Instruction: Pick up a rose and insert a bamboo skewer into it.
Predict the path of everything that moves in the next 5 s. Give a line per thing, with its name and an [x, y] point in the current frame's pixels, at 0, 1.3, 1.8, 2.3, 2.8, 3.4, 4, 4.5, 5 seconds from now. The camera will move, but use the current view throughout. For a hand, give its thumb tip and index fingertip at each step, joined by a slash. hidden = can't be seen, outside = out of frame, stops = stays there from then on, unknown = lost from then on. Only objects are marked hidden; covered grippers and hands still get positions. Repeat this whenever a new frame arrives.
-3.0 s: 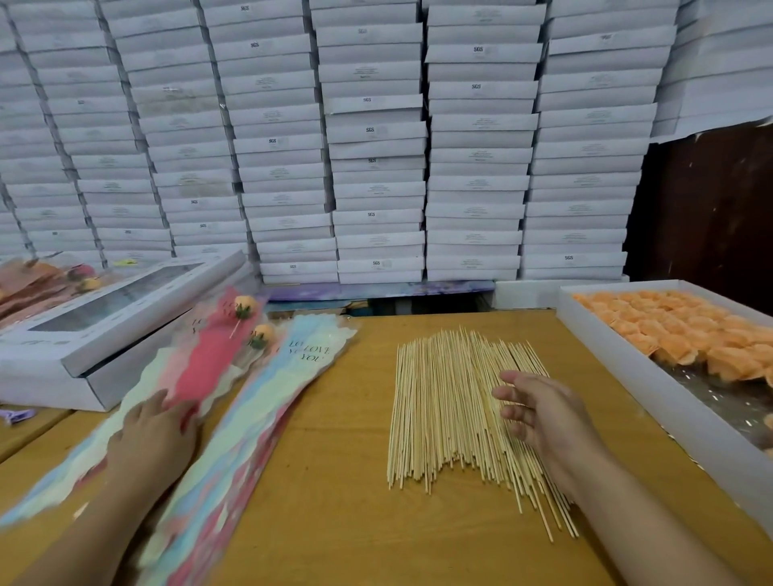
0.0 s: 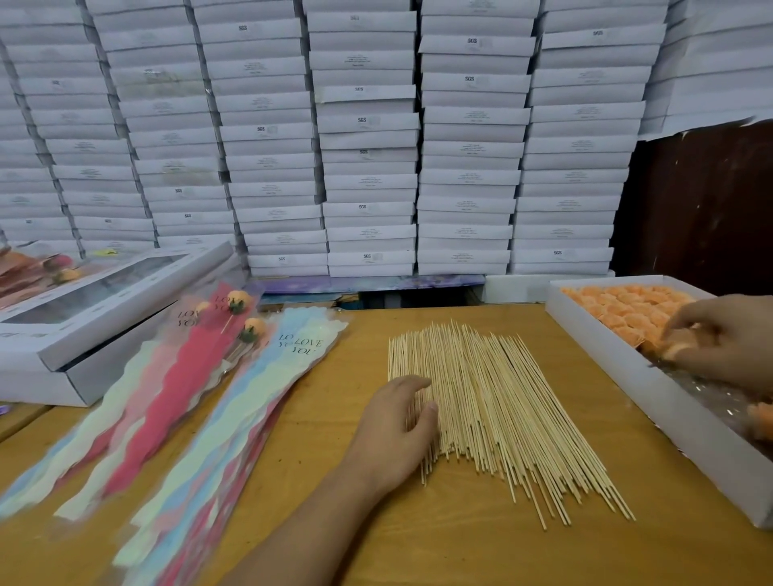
orange rose head: hidden [383, 368] [368, 360] [339, 360] [337, 362] [338, 365] [343, 366] stops
bamboo skewer: hidden hidden [540, 386] [492, 411] [489, 415] [492, 419] [496, 424] stops

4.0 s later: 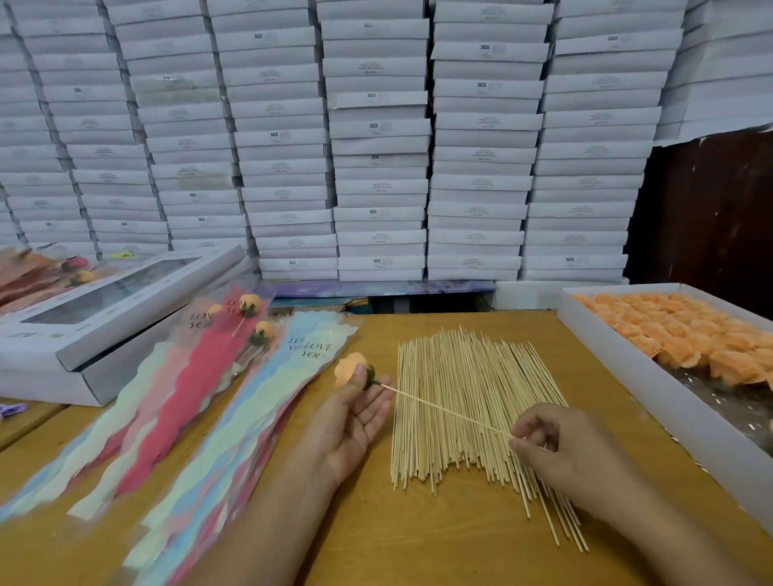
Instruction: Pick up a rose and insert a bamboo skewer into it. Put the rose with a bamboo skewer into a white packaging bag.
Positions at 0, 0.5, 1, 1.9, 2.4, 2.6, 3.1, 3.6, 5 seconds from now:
orange rose head: [353, 371] [352, 371] [353, 374] [362, 366] [424, 296] [442, 283] [461, 270] [461, 273] [486, 276]
bamboo skewer: [507, 434] [508, 433] [507, 436] [496, 472] [505, 436] [510, 423] [517, 414] [514, 416] [527, 423]
white LOVE YOU packaging bag: [250, 408] [250, 408] [250, 408] [250, 408] [250, 408] [241, 415] [253, 400] [379, 373] [489, 505]
left hand: [372, 372]/[378, 374] [369, 373]/[374, 374] [369, 374]/[374, 375] [376, 367]/[385, 369] [348, 369]/[345, 365] [298, 390]/[286, 394] [271, 392]/[279, 399] [381, 411]/[389, 418] [456, 371]/[423, 378]
right hand: [508, 440]/[513, 444] [515, 431]/[522, 463] [508, 437]/[514, 458] [491, 478]/[484, 482] [506, 463]/[495, 449] [511, 448]/[497, 435] [518, 436]/[501, 424] [514, 436]/[495, 420] [518, 421]/[504, 413]

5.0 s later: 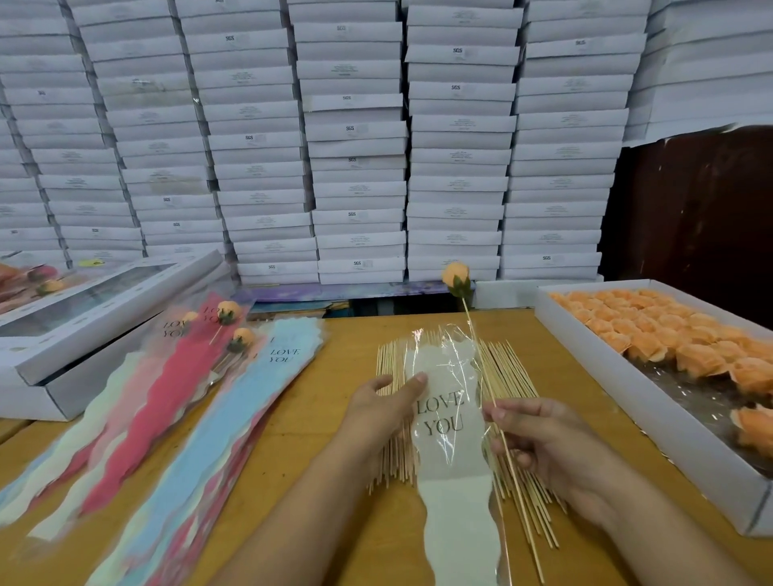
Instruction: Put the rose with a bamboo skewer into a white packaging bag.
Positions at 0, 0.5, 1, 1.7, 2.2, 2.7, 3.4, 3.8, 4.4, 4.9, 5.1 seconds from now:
orange rose head: [457, 278] [453, 276] [468, 248] [464, 255] [535, 85] [485, 150] [481, 191] [479, 223] [478, 263] [493, 293] [472, 316]
bamboo skewer: [499, 423] [494, 423] [490, 406] [496, 400] [510, 233] [477, 291] [465, 332] [462, 361] [464, 406] [471, 431] [463, 458]
white LOVE YOU packaging bag: [458, 507] [436, 535] [433, 540] [420, 550] [419, 555] [420, 556] [436, 555] [435, 558] stops
left hand: [430, 373]/[400, 381] [438, 411]/[435, 404] [445, 415]/[439, 410] [451, 421]/[442, 405] [457, 426]/[447, 410] [453, 423]/[445, 411] [458, 430]/[445, 408] [459, 432]/[444, 410] [470, 448]/[442, 412] [481, 451]/[440, 408] [472, 440]/[439, 407]
right hand: [489, 421]/[478, 414] [486, 424]/[473, 412] [484, 420]/[470, 409] [491, 405]/[480, 393] [500, 238]/[500, 234] [468, 286]/[468, 284] [456, 320]/[455, 320] [455, 345]/[451, 347] [463, 350]/[455, 358] [477, 323]/[471, 330] [458, 353]/[450, 364]

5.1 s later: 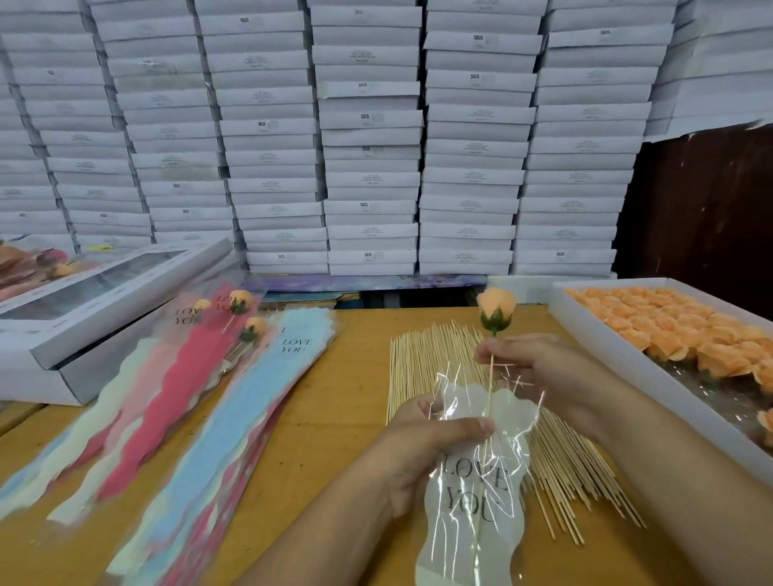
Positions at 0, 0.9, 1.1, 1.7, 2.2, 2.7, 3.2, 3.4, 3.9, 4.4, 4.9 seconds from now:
orange rose head: [496, 309] [496, 342] [487, 365] [470, 396] [456, 420] [442, 427] [452, 386] [494, 342] [462, 314] [517, 294] [530, 275]
bamboo skewer: [486, 453] [483, 485] [478, 505] [454, 524] [432, 536] hidden hidden hidden hidden hidden hidden
white LOVE YOU packaging bag: [469, 559] [460, 559] [461, 557] [444, 558] [425, 554] [434, 557] [477, 521] [482, 470] [469, 441] [493, 411] [495, 391]
left hand: [499, 435]/[460, 401] [495, 442]/[469, 415] [493, 434]/[467, 408] [473, 404]/[470, 403] [442, 382]/[453, 400] [425, 368]/[442, 374] [435, 366]/[442, 372] [481, 426]/[478, 417] [490, 435]/[484, 421] [501, 469]/[499, 457] [500, 466]/[497, 456]
right hand: [482, 347]/[473, 358] [499, 326]/[492, 307] [489, 351]/[478, 342] [470, 362]/[463, 377] [455, 375]/[442, 370] [465, 368]/[469, 346] [452, 427]/[455, 440] [486, 377]/[481, 381] [468, 406]/[458, 408] [500, 383]/[496, 383] [495, 391]/[490, 388]

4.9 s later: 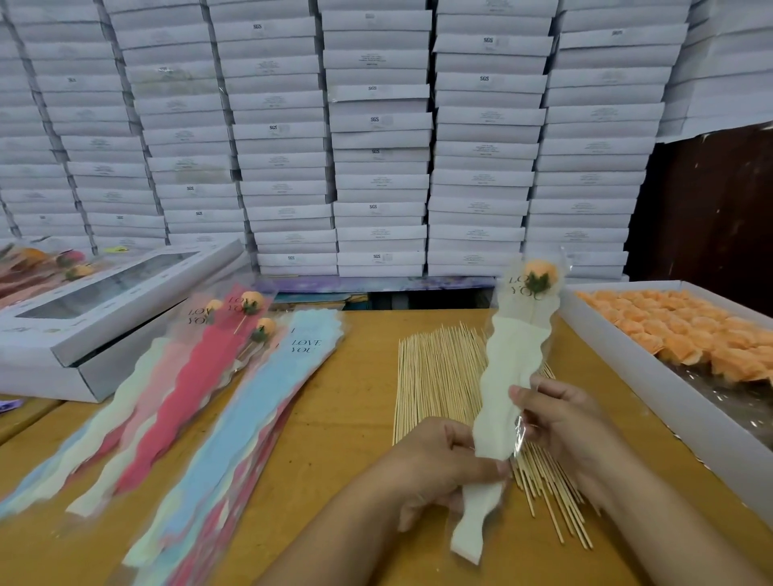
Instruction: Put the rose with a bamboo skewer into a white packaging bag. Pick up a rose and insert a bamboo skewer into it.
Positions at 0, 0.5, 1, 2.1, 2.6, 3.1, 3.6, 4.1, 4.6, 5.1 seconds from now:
orange rose head: [539, 277] [445, 234] [228, 254] [224, 288] stops
white LOVE YOU packaging bag: [504, 393] [419, 341] [193, 341] [175, 375] stops
orange rose head: outside outside outside outside outside [666, 427] [562, 423] [470, 421] [443, 397] [407, 373]
left hand: [508, 468]/[506, 458] [425, 394]/[426, 382] [198, 394]/[177, 378] [420, 379]/[411, 359] [449, 420]/[440, 390] unknown
right hand: [504, 392]/[499, 390] [537, 366]/[509, 377] [521, 378]/[503, 380] [519, 388]/[503, 384] [566, 371]/[549, 361] unknown

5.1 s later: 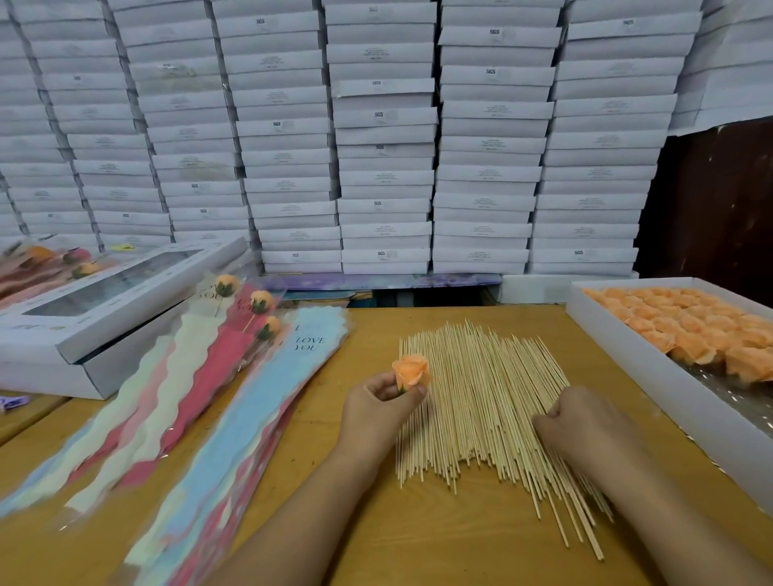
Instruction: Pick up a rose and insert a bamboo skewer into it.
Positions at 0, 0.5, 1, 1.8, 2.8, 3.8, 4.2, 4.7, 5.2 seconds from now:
orange rose head: [411, 372] [382, 355] [355, 352] [356, 353] [358, 359] [358, 360] [368, 353] [423, 311] [473, 276]
bamboo skewer: hidden [543, 389] [505, 403] [506, 410] [503, 411] [503, 411] [503, 427] [507, 437] [520, 413]
left hand: [428, 381]/[418, 375] [401, 365]/[406, 368] [373, 357]/[381, 358] [373, 356]/[380, 359] [373, 366]/[382, 364] [373, 365]/[382, 364] [384, 361]/[396, 362] [364, 343]/[363, 358] [280, 390]/[281, 399]
right hand: [540, 417]/[562, 435] [542, 397]/[540, 413] [504, 405]/[502, 409] [504, 410]/[500, 418] [503, 408]/[507, 432] [507, 407]/[507, 430] [500, 427]/[500, 450] [510, 468]/[494, 455] [516, 426]/[497, 415]

